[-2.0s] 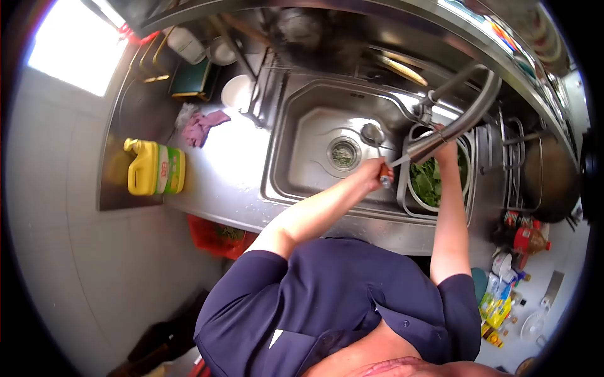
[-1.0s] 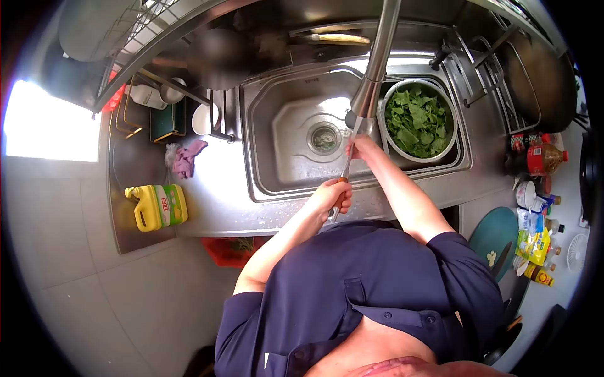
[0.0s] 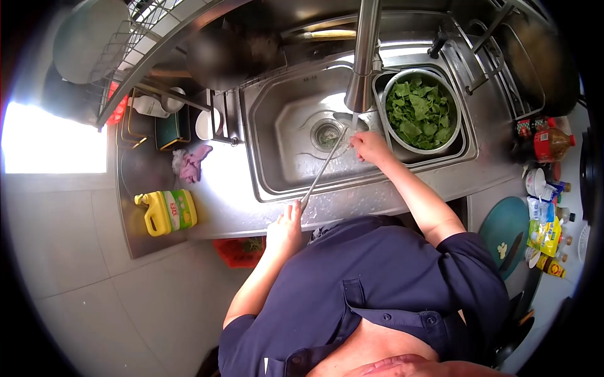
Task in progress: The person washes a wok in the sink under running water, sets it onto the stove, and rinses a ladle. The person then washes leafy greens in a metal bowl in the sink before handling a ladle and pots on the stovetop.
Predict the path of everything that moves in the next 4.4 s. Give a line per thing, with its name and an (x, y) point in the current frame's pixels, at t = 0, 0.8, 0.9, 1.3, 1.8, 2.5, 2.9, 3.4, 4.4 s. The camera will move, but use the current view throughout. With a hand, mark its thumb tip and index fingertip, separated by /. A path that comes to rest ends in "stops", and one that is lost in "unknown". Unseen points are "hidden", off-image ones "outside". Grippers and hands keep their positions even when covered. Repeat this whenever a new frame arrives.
metal ladle with wooden handle: (320, 173) (321, 179) (323, 178) (336, 172) (343, 168) (316, 178) (458, 224) (495, 354) hidden
left hand: (296, 224)/(295, 203) (308, 226)/(310, 218) (307, 219)/(314, 214) (325, 187)/(340, 191) (327, 187)/(345, 191) (302, 229)/(297, 209) (396, 240)/(410, 227) (463, 283)/(477, 276) (416, 123)/(412, 99)
right hand: (354, 139)/(355, 146) (349, 116)/(344, 121) (346, 121)/(343, 123) (340, 122)/(339, 132) (397, 72)/(397, 66) (375, 181)/(374, 177) (397, 259)/(400, 244) (494, 351)/(495, 346) (498, 249)/(505, 242)

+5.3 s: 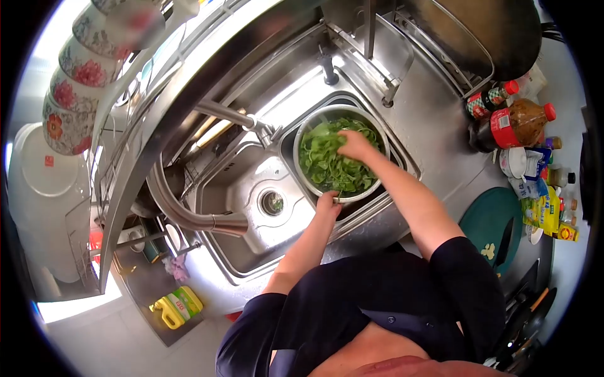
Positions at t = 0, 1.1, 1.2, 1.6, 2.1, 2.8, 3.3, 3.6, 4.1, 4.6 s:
metal bowl of leafy greens: (341, 154) (288, 236) (276, 243) (241, 257) (238, 253) (235, 256) (239, 258) (237, 259) (234, 258) (232, 263)
left hand: (336, 192)/(336, 189) (279, 271)/(278, 260) (269, 277)/(269, 273) (232, 284)/(228, 278) (218, 274)/(217, 264) (209, 277)/(209, 261) (210, 277)/(207, 255) (207, 274)/(201, 251) (197, 268)/(188, 241) (195, 273)/(180, 248)
right hand: (340, 151)/(337, 134) (274, 219)/(266, 196) (258, 225)/(250, 203) (230, 239)/(225, 221) (232, 230)/(230, 214) (235, 228)/(231, 215) (240, 227)/(239, 216) (239, 230)/(237, 215) (241, 229)/(239, 212) (238, 232)/(236, 215)

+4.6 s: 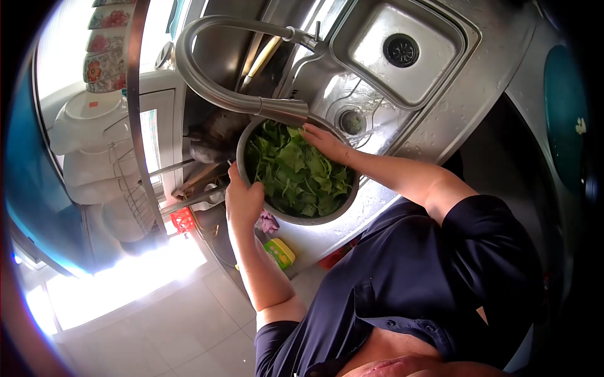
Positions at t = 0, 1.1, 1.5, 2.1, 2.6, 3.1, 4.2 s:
metal bowl of leafy greens: (298, 168) (309, 178) (311, 185) stops
left hand: (254, 184)/(237, 161) (266, 192)/(250, 174) (271, 198)/(256, 186) (274, 201)/(261, 192) stops
right hand: (303, 136)/(300, 124) (311, 150)/(305, 141) (316, 160)/(309, 151) stops

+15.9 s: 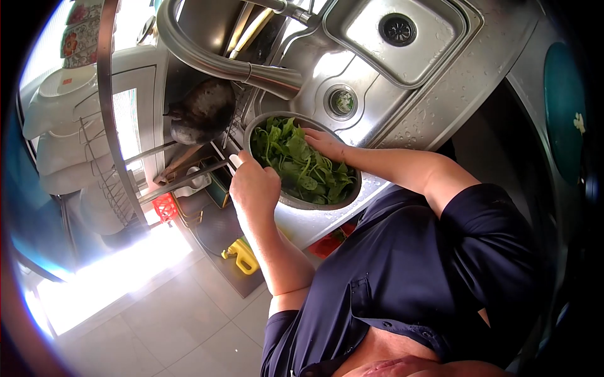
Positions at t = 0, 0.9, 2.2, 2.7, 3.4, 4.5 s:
left hand: (262, 170)/(248, 163) (261, 170)/(246, 162) (261, 157)/(248, 147) stops

